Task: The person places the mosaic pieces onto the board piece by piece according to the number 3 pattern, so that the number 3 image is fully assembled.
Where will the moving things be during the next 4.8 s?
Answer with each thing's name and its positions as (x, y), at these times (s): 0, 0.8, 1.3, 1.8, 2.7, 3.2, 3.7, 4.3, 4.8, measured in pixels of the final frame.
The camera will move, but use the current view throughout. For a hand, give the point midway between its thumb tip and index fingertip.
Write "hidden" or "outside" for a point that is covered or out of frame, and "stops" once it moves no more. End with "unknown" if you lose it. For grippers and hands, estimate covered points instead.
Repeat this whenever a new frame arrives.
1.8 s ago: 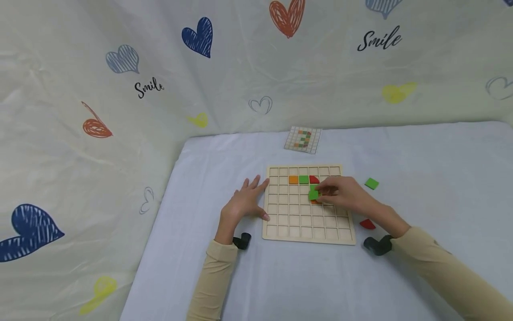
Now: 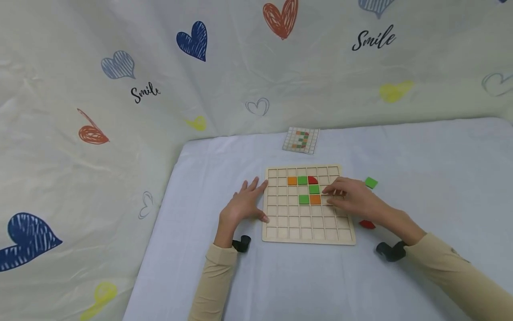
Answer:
green square tile: hidden (359, 207) (361, 207) (361, 206) (351, 206) (337, 206) (323, 208) (316, 209) (316, 210)
right hand: (334, 199) (361, 206) (367, 210) (368, 204) (363, 207) (349, 209) (335, 211) (326, 212) (326, 211)

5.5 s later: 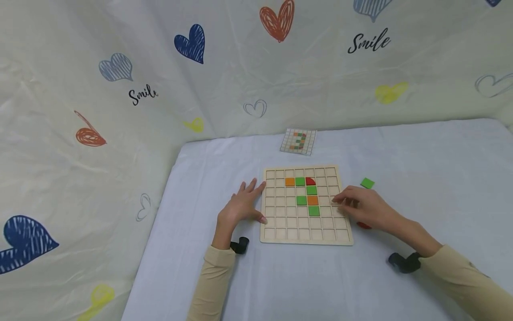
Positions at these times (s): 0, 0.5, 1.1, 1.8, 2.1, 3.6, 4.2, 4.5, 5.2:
red quarter-circle tile: (364, 226) (364, 226) (365, 226) (364, 223) (363, 223) (333, 217) (318, 221) (315, 222) (314, 222)
right hand: (345, 207) (360, 208) (368, 218) (369, 226) (370, 227) (338, 220) (327, 222) (323, 223) (330, 219)

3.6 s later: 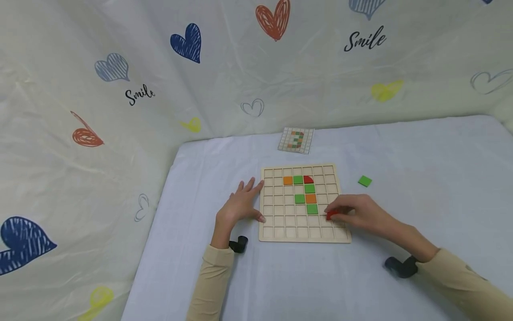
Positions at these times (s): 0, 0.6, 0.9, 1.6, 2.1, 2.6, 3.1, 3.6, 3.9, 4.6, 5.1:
red quarter-circle tile: (331, 215) (317, 220) stops
green square tile: (365, 181) (365, 181) (365, 181) (365, 181) (365, 181) (365, 181) (365, 181) (364, 181) (364, 182) (350, 188) (337, 191)
right hand: (336, 218) (325, 220) (322, 221) (328, 217) (351, 212) (371, 202) (375, 187) (372, 182) (372, 181) (362, 187) (348, 193)

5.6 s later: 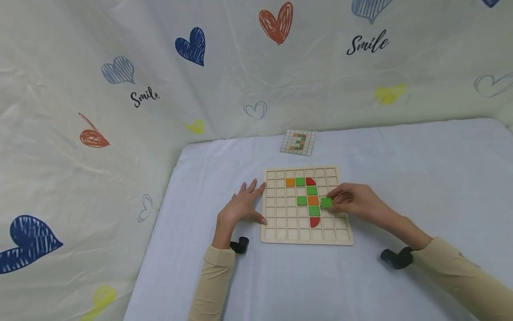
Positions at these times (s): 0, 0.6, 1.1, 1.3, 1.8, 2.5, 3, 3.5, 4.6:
green square tile: (326, 202) (310, 216) (302, 221) stops
orange square tile: (374, 215) (374, 215) (374, 215) (374, 215) (374, 215) (375, 214) (375, 213) (375, 213) (354, 214)
right hand: (336, 206) (320, 218) (311, 224) (311, 225) (313, 224) (357, 218) (376, 215) (377, 216) (367, 216)

